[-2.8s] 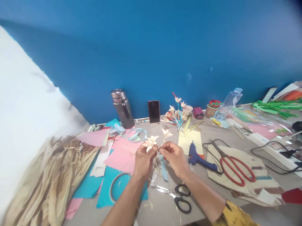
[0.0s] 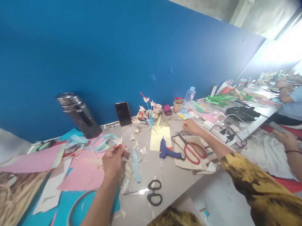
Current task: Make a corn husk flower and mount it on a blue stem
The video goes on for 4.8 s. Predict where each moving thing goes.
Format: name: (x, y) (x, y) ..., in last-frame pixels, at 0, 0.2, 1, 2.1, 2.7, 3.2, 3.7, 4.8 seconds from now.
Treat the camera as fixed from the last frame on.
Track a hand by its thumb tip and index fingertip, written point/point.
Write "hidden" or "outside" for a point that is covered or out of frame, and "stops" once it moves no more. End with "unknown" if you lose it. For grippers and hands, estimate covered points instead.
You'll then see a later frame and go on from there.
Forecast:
corn husk flower: (118, 142) (114, 141) (98, 141) (107, 148) (106, 147) (100, 149) (101, 148) (106, 146)
thin stem stick: hidden hidden (192, 121) (150, 177) (144, 184) (138, 184) (118, 164) (119, 163)
left hand: (126, 145)/(122, 147) (122, 145)/(118, 146) (109, 144)/(104, 147) (115, 151)/(114, 153) (111, 152)/(112, 153) (109, 152)/(107, 156) (109, 151)/(110, 152) (113, 152)/(115, 152)

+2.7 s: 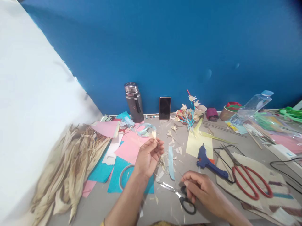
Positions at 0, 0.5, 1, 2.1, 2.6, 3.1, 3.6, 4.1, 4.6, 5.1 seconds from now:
corn husk flower: (154, 134) (149, 135) (150, 134) (155, 134) (157, 134) (155, 135) (157, 136) (157, 138) (159, 138) (160, 137)
thin stem stick: (180, 183) (174, 179) (161, 154) (163, 153) (164, 152) (165, 150) (165, 151) stops
left hand: (158, 140)/(157, 142) (157, 140)/(153, 142) (156, 139)/(155, 139) (161, 142)/(161, 142) (163, 143)/(162, 146) (160, 142)/(160, 144) (163, 143)/(160, 145) (163, 144)/(162, 146) (166, 144)/(164, 147) (165, 144)/(165, 145)
right hand: (184, 183)/(183, 188) (183, 188)/(178, 189) (166, 152)/(163, 160) (169, 155)/(166, 162) (170, 155)/(168, 164) (171, 156)/(169, 165) (171, 156)/(169, 164) (171, 156)/(168, 165) (170, 158)/(170, 167) (171, 158)/(171, 166)

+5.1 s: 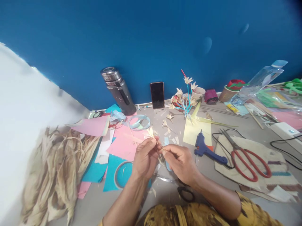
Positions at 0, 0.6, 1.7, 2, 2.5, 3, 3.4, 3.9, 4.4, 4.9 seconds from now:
corn husk flower: (151, 132) (152, 133) (157, 134) (155, 135) (157, 136) (158, 133) (156, 138) (156, 144) (167, 157) (170, 157)
thin stem stick: (160, 147) (160, 146) (163, 145) (161, 146) (164, 145) (164, 142) (164, 145) (170, 161) (180, 178) (175, 179)
left hand: (157, 140)/(158, 140) (160, 141)/(159, 143) (160, 141)/(162, 144) (161, 141)/(160, 145) (165, 143)/(164, 144) (164, 142)/(165, 137) (164, 145)/(166, 144) (169, 155)/(171, 158) (183, 182)/(180, 171) (172, 170)/(173, 173)
right hand: (165, 153)/(166, 162) (163, 148)/(164, 159) (165, 147)/(167, 157) (165, 149)/(166, 159) (166, 148)/(171, 160) (166, 145)/(163, 150) (165, 150)/(163, 155) (175, 169)/(174, 165) (181, 181)/(180, 182) (177, 187)/(176, 183)

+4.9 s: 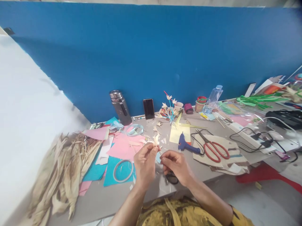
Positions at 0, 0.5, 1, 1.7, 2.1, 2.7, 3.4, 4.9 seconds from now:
corn husk flower: (156, 140) (158, 142) (154, 142) (149, 144) (149, 144) (125, 138) (136, 130) (126, 122)
light blue paper strip: (158, 157) (158, 157) (158, 157) (158, 157) (158, 157) (158, 157) (157, 149) (164, 154)
thin stem stick: (159, 154) (163, 152) (161, 151) (161, 156) (160, 156) (136, 144) hidden hidden
left hand: (157, 147)/(158, 150) (161, 149)/(162, 150) (163, 150)/(165, 152) (159, 152)/(156, 153) (158, 152)/(155, 153) (133, 147)/(129, 149) (142, 140)/(141, 140) (138, 132)/(132, 133)
right hand: (161, 158)/(161, 162) (163, 156)/(163, 159) (163, 158)/(165, 162) (162, 158)/(163, 165) (161, 158)/(162, 165) (172, 159)/(171, 164) (157, 141)/(157, 143) (156, 154)/(154, 156)

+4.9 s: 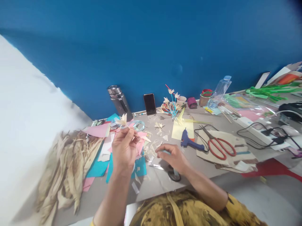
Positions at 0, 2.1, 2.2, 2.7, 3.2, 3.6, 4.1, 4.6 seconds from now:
corn husk flower: (123, 121) (124, 124) (121, 125) (110, 129) (112, 127) (121, 127) (122, 128) (136, 127)
corn husk flower: (160, 126) (160, 126) (160, 126) (160, 126) (160, 126) (160, 126) (152, 120) (140, 126)
large red-handled scissors: (218, 144) hidden (233, 141) (207, 162) (203, 142) (164, 125) (166, 123) (166, 131)
left hand: (136, 131)/(130, 132) (138, 128)/(133, 130) (136, 128)/(131, 131) (124, 132)/(118, 134) (122, 130)/(119, 133) (130, 133)/(127, 135) (131, 135)/(129, 138) (144, 138)/(141, 140)

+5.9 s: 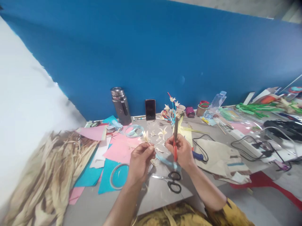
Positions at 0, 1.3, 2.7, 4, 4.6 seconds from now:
corn husk flower: (145, 136) (137, 138) (144, 135) (138, 130) (138, 130)
corn husk flower: (163, 132) (154, 133) (160, 131) stops
large red-handled scissors: (176, 141) (162, 133) (168, 135) (174, 168) (172, 171)
left hand: (154, 147)/(149, 148) (144, 148)/(142, 150) (153, 146)/(148, 148) (150, 136)/(145, 140) (156, 142)/(153, 142)
right hand: (167, 144)/(170, 143) (163, 136)/(163, 133) (166, 140)/(166, 139) (175, 164)/(168, 179) (170, 165)/(167, 182)

